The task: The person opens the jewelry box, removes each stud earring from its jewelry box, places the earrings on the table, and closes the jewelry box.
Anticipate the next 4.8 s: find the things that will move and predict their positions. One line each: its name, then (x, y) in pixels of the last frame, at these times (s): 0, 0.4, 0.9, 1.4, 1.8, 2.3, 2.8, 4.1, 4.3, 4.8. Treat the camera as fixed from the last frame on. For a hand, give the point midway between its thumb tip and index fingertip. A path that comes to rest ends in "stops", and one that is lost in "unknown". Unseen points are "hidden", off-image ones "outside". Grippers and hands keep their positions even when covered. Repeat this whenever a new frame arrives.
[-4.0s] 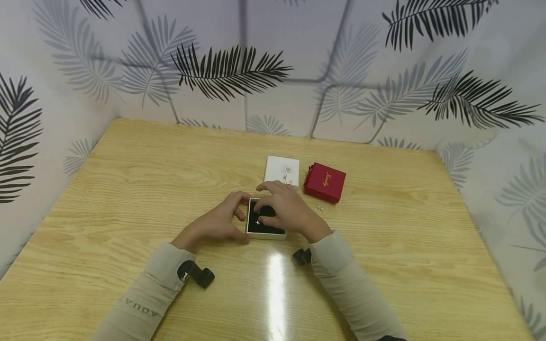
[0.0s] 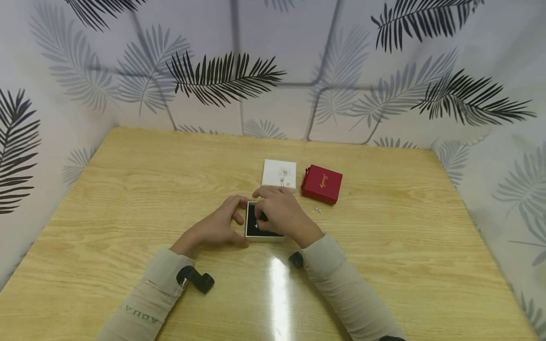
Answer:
right hand: (262, 217) (261, 215) (261, 215) (262, 215) (266, 212) (274, 205) (282, 201) (292, 198) stops

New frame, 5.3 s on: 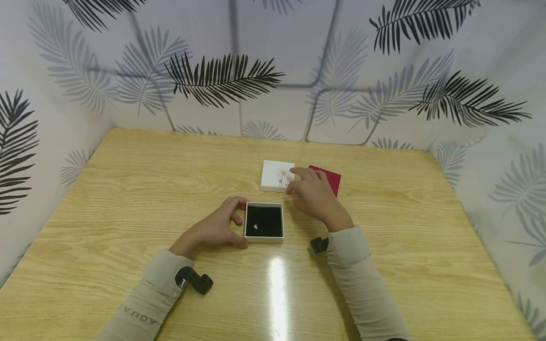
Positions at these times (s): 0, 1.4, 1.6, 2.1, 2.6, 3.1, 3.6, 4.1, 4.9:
right hand: (292, 195) (254, 224) (252, 225) (257, 224) (260, 222) stops

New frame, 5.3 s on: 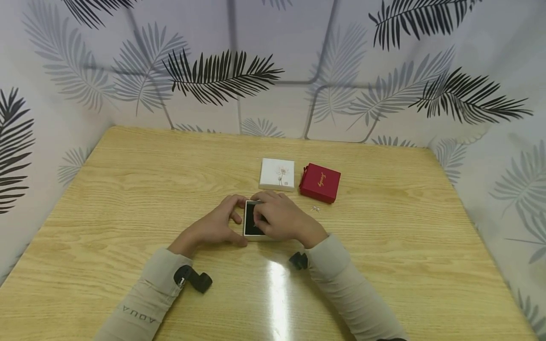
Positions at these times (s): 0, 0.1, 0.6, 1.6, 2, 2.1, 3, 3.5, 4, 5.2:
silver star stud earring: (256, 224) (257, 223) (261, 220) (274, 210) hidden hidden hidden hidden hidden hidden
right hand: (262, 219) (262, 217) (265, 215) (279, 206) (289, 201) (291, 201) (293, 200) stops

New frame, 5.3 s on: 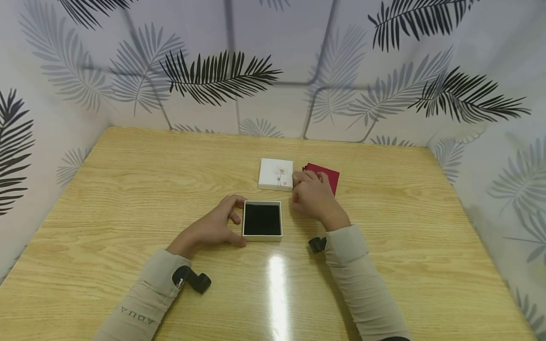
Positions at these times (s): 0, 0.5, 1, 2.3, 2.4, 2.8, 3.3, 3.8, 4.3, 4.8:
right hand: (296, 200) (302, 185) (293, 178) (274, 170) (273, 170) (271, 172) stops

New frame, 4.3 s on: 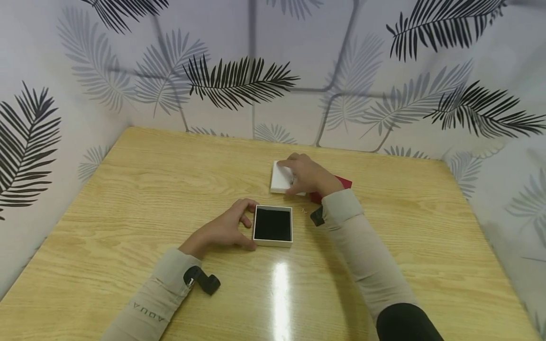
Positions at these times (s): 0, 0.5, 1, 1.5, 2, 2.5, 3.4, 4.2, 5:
white jewelry box lid: (288, 177) (287, 178) (289, 180) (288, 184) (286, 189) (286, 192) (276, 203) (274, 210) (273, 216)
right hand: (282, 179) (282, 179) (283, 180) (284, 184) (282, 189) (282, 193) (273, 203) (271, 211) (269, 217)

